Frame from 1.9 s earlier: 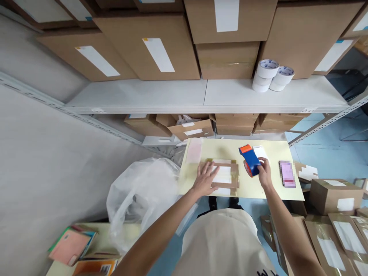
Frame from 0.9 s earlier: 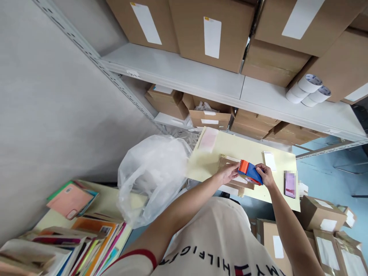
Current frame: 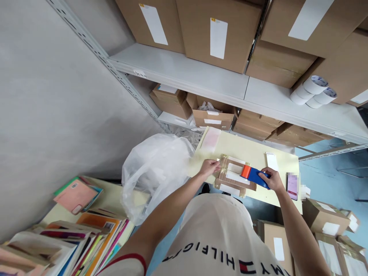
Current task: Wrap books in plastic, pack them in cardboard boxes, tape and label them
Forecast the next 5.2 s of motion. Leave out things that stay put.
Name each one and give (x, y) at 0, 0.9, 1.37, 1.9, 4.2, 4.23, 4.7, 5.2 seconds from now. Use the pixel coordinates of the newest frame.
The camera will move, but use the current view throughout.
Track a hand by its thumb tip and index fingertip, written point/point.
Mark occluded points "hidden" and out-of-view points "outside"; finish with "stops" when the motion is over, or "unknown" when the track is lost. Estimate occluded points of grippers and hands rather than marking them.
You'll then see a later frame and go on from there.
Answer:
small cardboard box with white labels: (235, 176) (238, 176) (241, 173) (240, 166) (235, 169) stops
blue and orange tape dispenser: (255, 176) (252, 175) (266, 177) (261, 176) (267, 190) stops
left hand: (223, 162)/(222, 166) (233, 186)/(228, 158) (229, 181)/(235, 158) (252, 187)/(254, 164) (219, 155)/(222, 158) (217, 156)/(220, 159) (218, 177)/(219, 163) (216, 162)/(217, 159)
right hand: (257, 172)/(260, 174) (256, 170)/(257, 173) (267, 175)/(266, 175) (264, 175)/(262, 173) unknown

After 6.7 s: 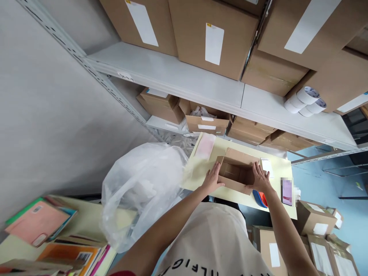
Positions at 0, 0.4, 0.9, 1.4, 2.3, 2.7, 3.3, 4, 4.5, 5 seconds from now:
small cardboard box with white labels: (237, 171) (238, 173) (237, 173) (236, 171) (241, 173) (240, 173) (232, 178) (232, 175) (235, 174) (233, 177)
blue and orange tape dispenser: (260, 199) (260, 199) (260, 199) (260, 199) (260, 199) (260, 199) (260, 199) (260, 199) (261, 194) (255, 175)
pink book wrapped in plastic: (205, 146) (205, 146) (207, 146) (206, 139) (238, 171) (232, 173) (232, 173) hidden hidden hidden
left hand: (223, 184)/(221, 162) (223, 182)/(220, 162) (204, 152)/(198, 147) (197, 143)/(199, 140) (234, 169)/(238, 164) (217, 163)/(216, 158) (212, 199)/(218, 175) (215, 173)/(216, 162) (227, 181)/(232, 169) (228, 188)/(232, 173)
right hand: (250, 183)/(253, 164) (247, 186)/(256, 166) (246, 188)/(255, 168) (244, 186)/(257, 168) (247, 184)/(258, 174) (258, 187)/(263, 176) (249, 197)/(244, 184) (246, 177)/(244, 173) (257, 199)/(263, 193) (261, 174)/(257, 173)

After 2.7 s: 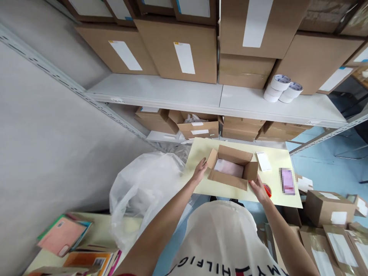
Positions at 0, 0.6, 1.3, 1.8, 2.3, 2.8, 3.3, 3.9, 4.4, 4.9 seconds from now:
small cardboard box with white labels: (231, 168) (224, 174) (223, 171) (226, 169) (225, 172) (221, 173) (221, 173) (224, 173) stops
blue and orange tape dispenser: (267, 190) (267, 190) (267, 190) (259, 186) (243, 167) (235, 167) (240, 168) (238, 170) (238, 171) (253, 173)
left hand: (207, 162)/(207, 157) (206, 196)/(210, 173) (207, 172)/(207, 162) (219, 177)/(223, 166) (222, 184)/(224, 169) (222, 162)/(224, 163) (205, 165)/(202, 167) (206, 168)/(204, 162) (220, 185)/(221, 160) (230, 188)/(229, 162)
right hand: (251, 179)/(255, 168) (244, 190)/(238, 178) (237, 170)/(236, 167) (255, 192)/(261, 185) (248, 165)/(246, 165) (237, 161)/(238, 165) (238, 165)/(240, 167) (238, 167)/(241, 167) (237, 168)/(241, 167) (254, 171)/(255, 170)

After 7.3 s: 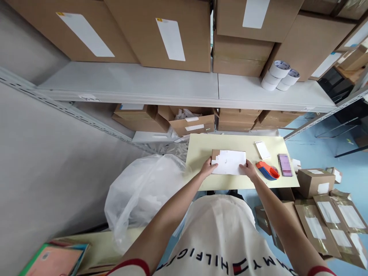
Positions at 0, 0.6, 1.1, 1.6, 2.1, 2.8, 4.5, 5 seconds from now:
small cardboard box with white labels: (228, 162) (225, 162) (234, 157) (237, 160) (237, 160) (235, 163) (231, 157) (225, 153)
blue and orange tape dispenser: (267, 170) (267, 170) (266, 169) (265, 172) (263, 173) (253, 179) (248, 190) (244, 158)
left hand: (218, 164)/(216, 158) (215, 161)/(207, 150) (256, 158)/(256, 152) (272, 160)/(264, 164) (259, 163)/(256, 165) (239, 161)/(236, 161) (239, 150)/(233, 145) (232, 156)/(230, 143)
right hand: (239, 163)/(240, 159) (249, 165)/(251, 159) (265, 173)/(264, 174) (270, 177)/(264, 181) (267, 177)/(262, 182) (254, 180)/(248, 187) (253, 200)/(247, 182) (246, 160)/(242, 153)

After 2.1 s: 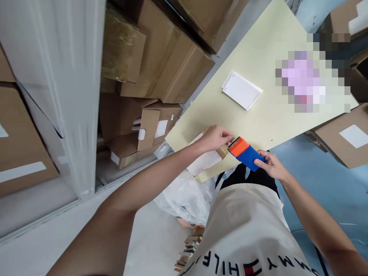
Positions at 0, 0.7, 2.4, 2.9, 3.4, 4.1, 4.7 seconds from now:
small cardboard box with white labels: (204, 155) (208, 153) (198, 149) (186, 153) (185, 151) (195, 148) (196, 144)
blue and orange tape dispenser: (246, 153) (239, 162) (244, 168) (220, 131) (234, 161) (212, 123) (232, 149)
left hand: (235, 138)/(233, 144) (215, 141)/(215, 139) (201, 131)/(194, 122) (200, 145)/(185, 129) (199, 142)/(184, 127) (199, 138)/(178, 121) (188, 138)/(166, 132)
right hand: (254, 160)/(253, 162) (243, 161)/(240, 170) (254, 178)/(242, 157) (221, 136)/(214, 122) (238, 170)/(233, 150) (216, 129)/(206, 114) (235, 159)/(229, 139)

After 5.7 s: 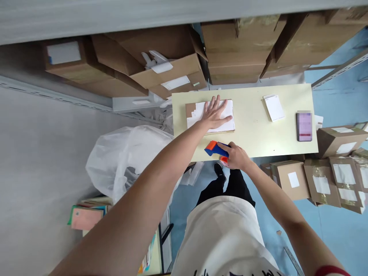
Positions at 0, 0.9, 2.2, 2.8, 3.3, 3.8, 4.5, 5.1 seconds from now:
small cardboard box with white labels: (210, 117) (196, 140) (208, 118) (221, 141) (223, 133) (228, 127) (233, 119) (233, 119)
blue and orange tape dispenser: (219, 151) (242, 118) outside stops
stack of white labels: (274, 107) (274, 107) (274, 107) (274, 107) (274, 107) (274, 107) (271, 108) (283, 94)
left hand: (230, 116)/(225, 99) (243, 131)/(225, 118) (186, 126)/(189, 128) (204, 140)/(202, 136) (206, 136)/(204, 130) (222, 128)/(212, 112) (266, 116)/(265, 109) (281, 109)/(274, 110)
right hand: (224, 158)/(218, 143) (253, 154)/(260, 132) (228, 139)/(228, 122) (246, 135)/(242, 137) (242, 129)/(246, 128) (266, 123)/(267, 115) (278, 119)/(273, 123) (279, 118)/(282, 111)

